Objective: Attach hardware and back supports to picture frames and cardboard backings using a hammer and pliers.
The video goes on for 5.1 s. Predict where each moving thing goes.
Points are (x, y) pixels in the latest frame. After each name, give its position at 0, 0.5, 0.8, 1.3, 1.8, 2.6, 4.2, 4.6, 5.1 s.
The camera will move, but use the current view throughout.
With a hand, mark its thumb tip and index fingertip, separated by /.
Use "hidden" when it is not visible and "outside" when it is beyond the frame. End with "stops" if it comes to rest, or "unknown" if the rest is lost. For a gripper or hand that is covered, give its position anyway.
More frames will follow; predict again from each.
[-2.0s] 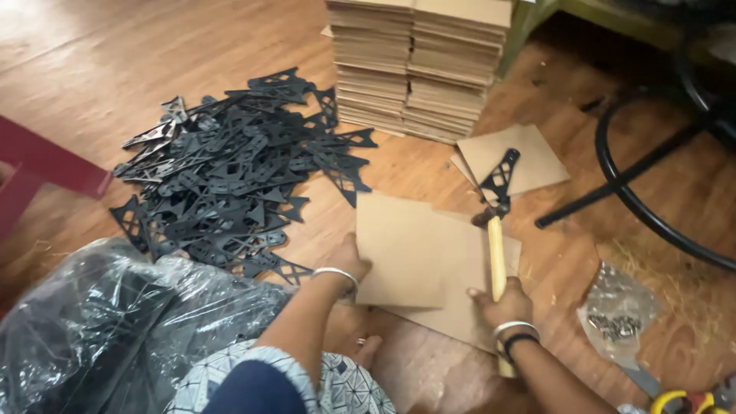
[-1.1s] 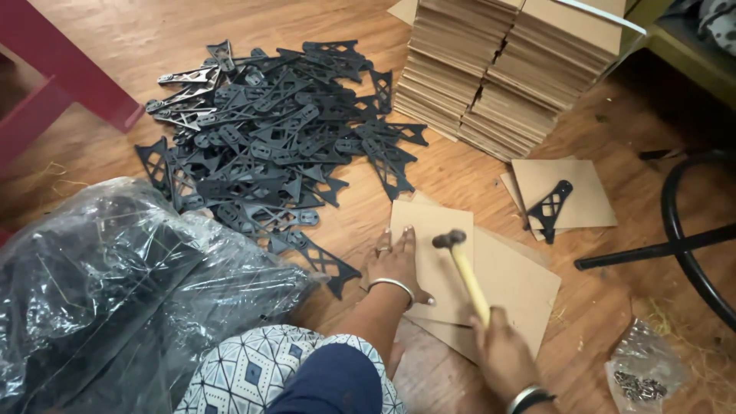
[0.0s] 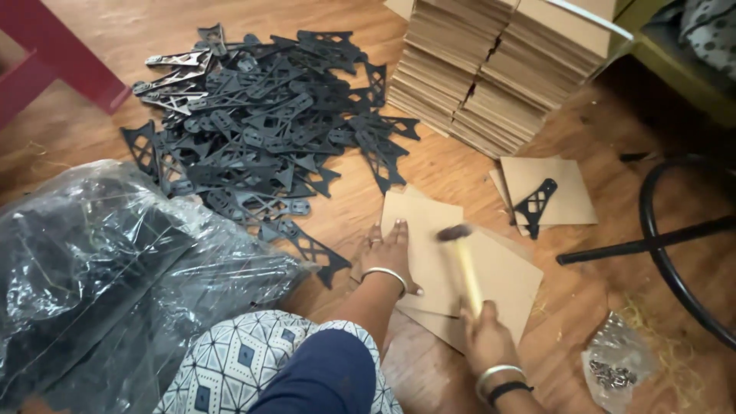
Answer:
wooden-handled hammer: (468, 276) (499, 280) (514, 297) stops
cardboard backing with black stand attached: (424, 253) (425, 252) (416, 252) (469, 239) (541, 198) (525, 195) stops
plain cardboard backing sheet: (569, 21) (569, 21) (569, 21) (569, 21) (569, 21) (529, 9) (408, 228) (408, 228) (403, 215)
black plastic frame stand: (308, 246) (308, 246) (308, 246) (308, 246) (308, 246) (308, 246) (308, 246) (362, 239) (429, 230)
left hand: (422, 295)/(400, 218) (421, 294)/(402, 224) (374, 170)/(340, 169) (370, 159)/(362, 166) (412, 174)/(392, 183) (409, 167)/(394, 179) (328, 136)/(311, 147) (256, 89)/(235, 98) (385, 204)/(374, 187)
right hand: (466, 313)/(483, 312) (490, 294)/(486, 306) (484, 321)/(504, 296) (458, 265)/(473, 254) (490, 202)/(488, 207) (548, 77)/(552, 69) (547, 336)/(536, 325) (325, 236)/(326, 224) (445, 252)/(445, 246)

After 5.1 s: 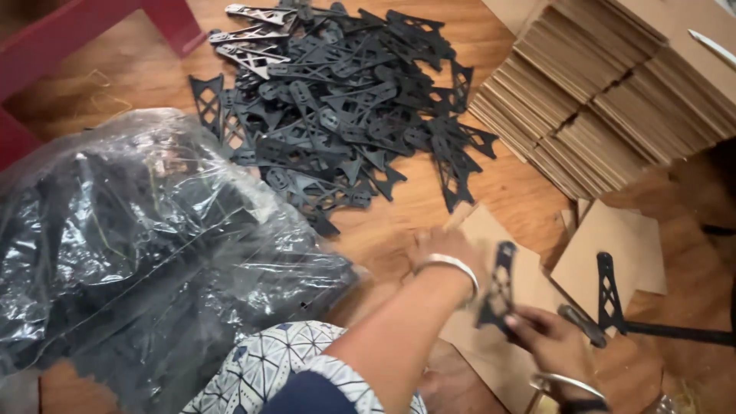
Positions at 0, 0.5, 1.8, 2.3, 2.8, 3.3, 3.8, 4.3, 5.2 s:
plain cardboard backing sheet: (489, 276) (520, 304) (534, 299) (524, 309) (524, 311) (518, 303) (506, 300) stops
black plastic frame stand: (500, 290) (528, 336) (530, 336) (529, 337) (522, 333) (517, 331) (513, 329) (509, 329) (502, 326)
left hand: (471, 259)/(457, 232) (467, 318)/(497, 275) (516, 298)/(508, 224) (484, 320)/(474, 273) (479, 335)/(493, 271) (481, 325)/(492, 272) (481, 307)/(496, 288) (497, 338)/(504, 285) (510, 334)/(506, 289)
right hand: (515, 321)/(513, 312) (515, 359)/(517, 349) (512, 362)/(516, 357) (513, 359)/(518, 358) (509, 361)/(514, 360) stops

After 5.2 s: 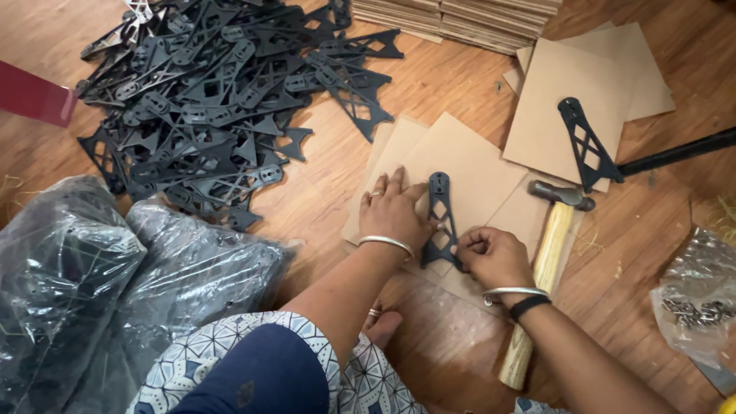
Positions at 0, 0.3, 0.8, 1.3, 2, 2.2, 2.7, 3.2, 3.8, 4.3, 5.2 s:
left hand: (438, 227)/(424, 183) (437, 226)/(422, 185) (442, 226)/(382, 169) (441, 238)/(383, 172) (437, 237)/(382, 172) (438, 237)/(381, 172) (437, 236)/(382, 171) (437, 238)/(381, 171) (429, 230)/(376, 169) (421, 225)/(374, 163) (425, 217)/(373, 165)
right hand: (456, 249)/(459, 249) (456, 251)/(459, 251) (596, 290)/(606, 281) (670, 315)/(696, 312) (692, 314)/(704, 307) (686, 315)/(700, 307) (690, 312)/(697, 311) (729, 298)/(735, 317) (508, 210)/(506, 204) (445, 173)/(442, 175) (435, 171)/(436, 171)

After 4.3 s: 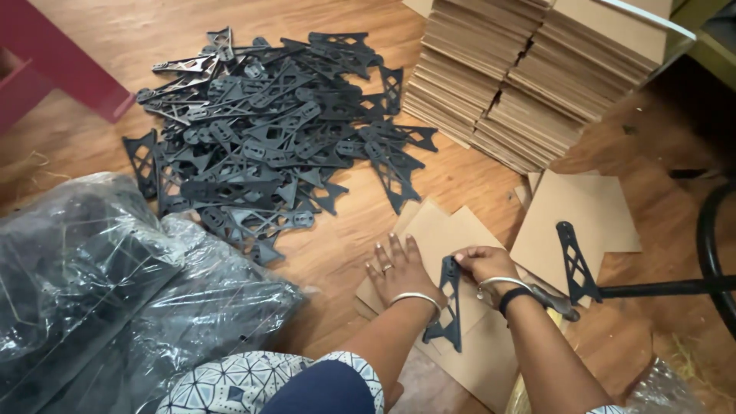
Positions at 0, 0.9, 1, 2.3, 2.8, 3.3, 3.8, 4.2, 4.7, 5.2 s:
wooden-handled hammer: (550, 328) (550, 328) (550, 328) (506, 275) (478, 288) (495, 282) (501, 326) stops
right hand: (457, 257)/(454, 257) (451, 253)/(451, 253) (451, 254)/(454, 254) (494, 320)/(507, 300) (498, 317)/(514, 305) (491, 307)/(495, 306) outside outside outside outside

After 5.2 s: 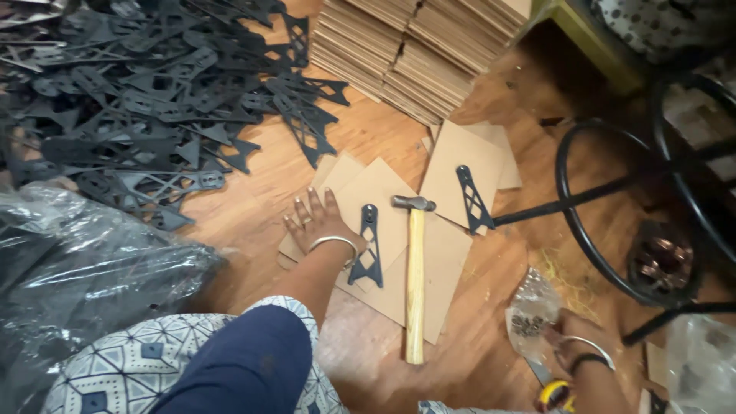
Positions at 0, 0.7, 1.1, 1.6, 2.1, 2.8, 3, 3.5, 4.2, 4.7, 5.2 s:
wooden-handled hammer: (415, 270) (415, 270) (415, 270) (415, 270) (415, 270) (415, 270) (415, 270) (415, 270) (415, 270) (417, 265) (453, 236)
right hand: (556, 316)/(557, 322) (378, 211)/(380, 214) (371, 209)/(379, 211) (369, 210)/(377, 216) (402, 219)/(430, 228) (372, 219)/(375, 218) (376, 215)/(376, 218) (369, 212)/(373, 214) (372, 220)/(387, 226) (407, 277)/(406, 270) (431, 271)/(448, 258)

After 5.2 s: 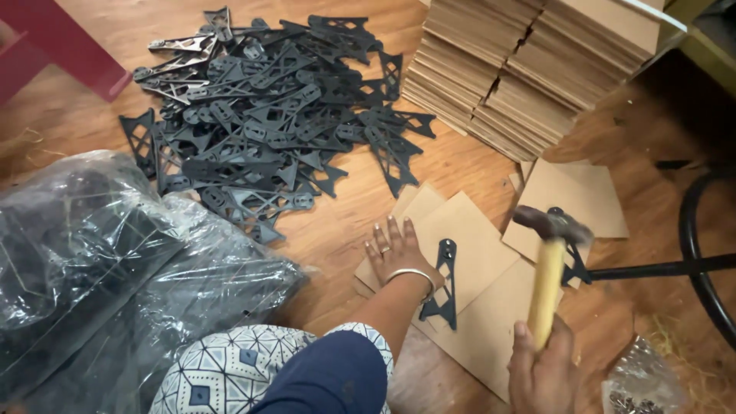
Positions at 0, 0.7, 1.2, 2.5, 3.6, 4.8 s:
wooden-handled hammer: (546, 287) (483, 282) (585, 280) (542, 311) (543, 319) (544, 289)
plain cardboard backing sheet: (455, 258) (455, 258) (455, 258) (461, 256) (452, 265) (437, 278)
black plastic frame stand: (444, 283) (444, 283) (444, 283) (454, 253) hidden hidden
left hand: (435, 282)/(400, 218) (437, 278)/(401, 216) (432, 276)/(397, 217) (475, 309)/(457, 245) (407, 245)/(407, 239) (427, 321)/(416, 242)
right hand: (521, 327)/(541, 313) (481, 327)/(502, 311) (534, 315)/(568, 302) (490, 311)/(502, 331) (501, 311)/(506, 327) (522, 332)/(540, 325)

